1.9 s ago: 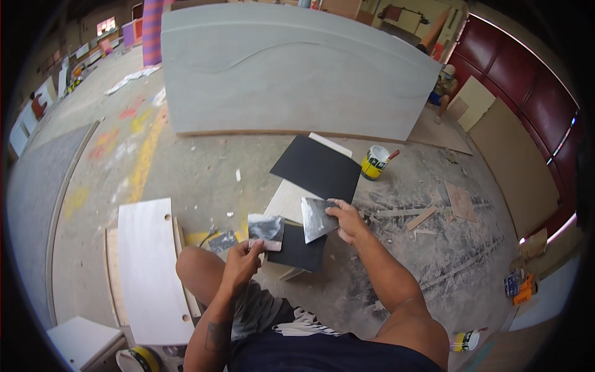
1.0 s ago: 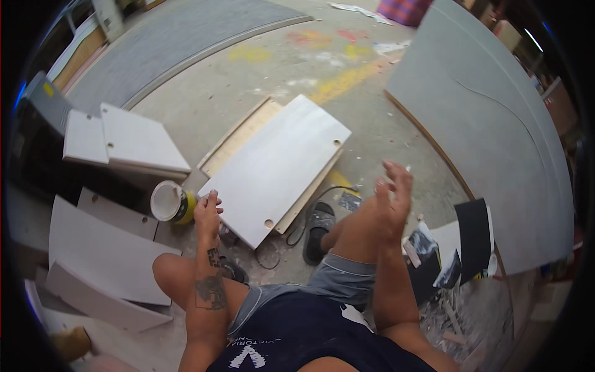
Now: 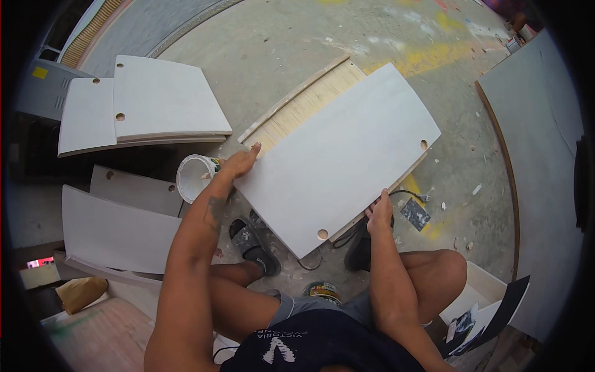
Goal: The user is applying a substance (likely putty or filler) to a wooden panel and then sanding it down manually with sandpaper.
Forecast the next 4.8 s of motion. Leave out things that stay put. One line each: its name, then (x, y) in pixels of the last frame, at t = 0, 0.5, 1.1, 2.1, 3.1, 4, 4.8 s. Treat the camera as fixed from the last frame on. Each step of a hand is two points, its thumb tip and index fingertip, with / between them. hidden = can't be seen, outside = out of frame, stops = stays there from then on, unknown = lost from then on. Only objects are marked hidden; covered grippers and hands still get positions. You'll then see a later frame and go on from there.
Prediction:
white cabinet door with hinge holes: (337, 158) (335, 175) (348, 170) (438, 265) (104, 133) (131, 7) (153, 74)
left hand: (258, 145)/(248, 159) (251, 163)/(244, 183) (247, 179)/(236, 196) (218, 297)/(118, 247) unknown
right hand: (385, 189)/(377, 189) (418, 188)/(391, 186) (422, 192)/(394, 176) unknown

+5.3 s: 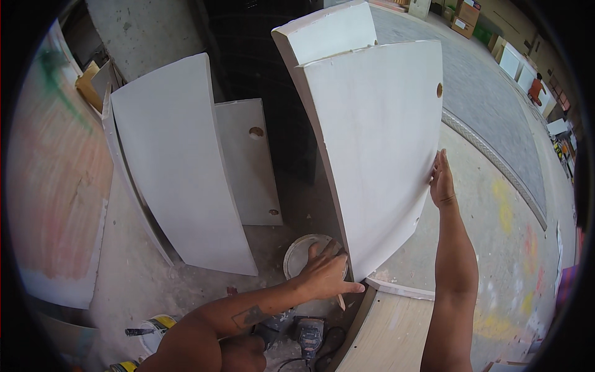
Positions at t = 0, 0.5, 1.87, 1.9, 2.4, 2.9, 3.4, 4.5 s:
white cabinet door with hinge holes: (379, 149) (375, 149) (392, 173) stops
white wooden panel: (128, 186) (128, 186) (114, 167) (113, 165) (108, 170) (76, 193) (88, 196) (92, 168)
left hand: (361, 289)/(349, 256) (357, 281)/(346, 254) (135, 183)/(118, 165) (133, 171)/(114, 153) (124, 123)/(113, 100) (39, 170)/(39, 176) (54, 148)/(44, 144) (69, 135)/(60, 129)
right hand: (445, 151)/(432, 149) (438, 147)/(429, 147) outside outside outside outside outside outside

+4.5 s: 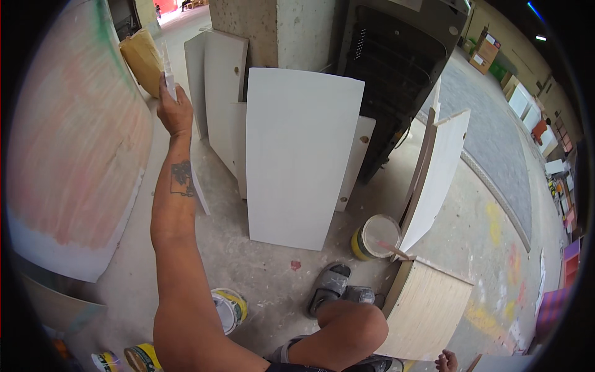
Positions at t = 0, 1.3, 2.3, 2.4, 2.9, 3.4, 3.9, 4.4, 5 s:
white wooden panel: (182, 130) (206, 140) stops
white cabinet door with hinge holes: (297, 156) (297, 156) (286, 196) (284, 201) (284, 208) (419, 196) (418, 299) (409, 314) (406, 313)
left hand: (177, 87)/(164, 76) (354, 89)/(336, 73) (325, 156)/(325, 124) (318, 159)/(314, 133) outside unknown
right hand: (443, 357)/(444, 351) (437, 361)/(440, 355) (443, 365)/(447, 357) (447, 366)/(451, 359) (439, 365)/(442, 355) (476, 363)/(461, 337) (451, 356)/(458, 338) (428, 350)/(432, 339) (417, 361)/(414, 361)

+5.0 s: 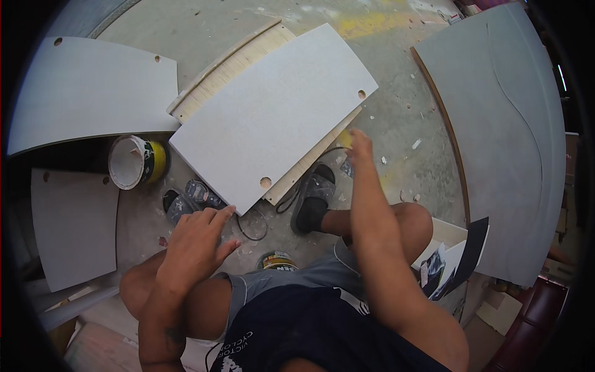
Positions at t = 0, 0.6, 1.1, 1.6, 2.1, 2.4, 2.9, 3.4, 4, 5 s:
small worn grey sandpaper piece: (348, 167) (353, 172) (366, 166) (350, 91) (296, 112) (336, 94) (364, 88) (344, 103) (371, 78) (364, 67)
left hand: (235, 245)/(231, 208) (230, 231)/(224, 197) (244, 123)/(230, 96) (245, 122)/(231, 96) unknown
right hand: (346, 131)/(348, 132) (356, 182)/(367, 164) (370, 171)/(370, 166) (353, 101)/(355, 89) (293, 129)/(282, 111) (324, 115)/(322, 97) (352, 104)/(354, 91) (331, 121)/(332, 103) (350, 82)/(370, 78) (349, 70)/(368, 68)

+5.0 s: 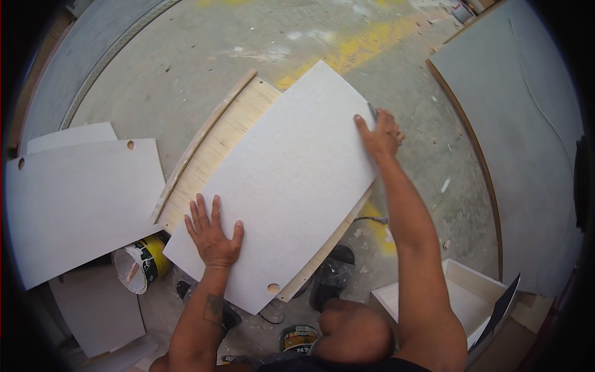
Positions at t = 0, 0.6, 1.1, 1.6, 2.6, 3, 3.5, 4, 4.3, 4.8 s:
small worn grey sandpaper piece: (378, 117) (381, 106) (310, 103) (314, 85) (320, 85) (341, 84) (308, 129) (311, 196) (380, 136) (376, 139)
right hand: (360, 119)/(382, 109) (365, 104)/(381, 95) (294, 112)/(293, 96) (280, 98)/(306, 72) (291, 102)/(311, 75) (306, 93)/(331, 71) (288, 158)/(300, 120) (297, 222)/(303, 180) (343, 155)/(365, 127) (349, 159)/(369, 130)

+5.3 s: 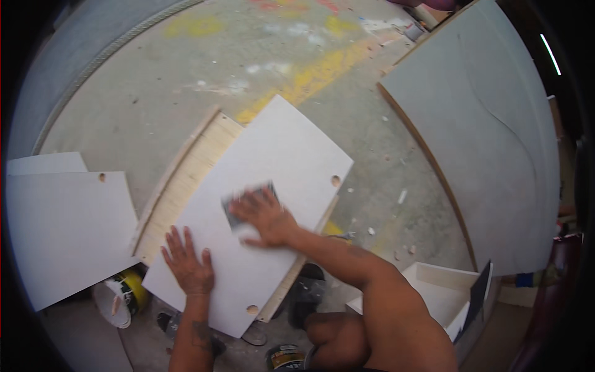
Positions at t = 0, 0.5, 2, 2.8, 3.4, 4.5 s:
small worn grey sandpaper piece: (251, 206) (215, 226) (168, 268) (203, 288) (213, 242) (303, 207)
left hand: (206, 249)/(184, 228) (214, 256)/(178, 231) (164, 315)/(172, 308) (162, 310)/(171, 302) (167, 308)/(168, 297) (170, 288)/(174, 284)
right hand: (245, 239)/(235, 203) (211, 250)/(201, 215) (181, 294)/(164, 268) (203, 306)/(182, 279) (211, 268)/(210, 240) (269, 206)/(299, 189)

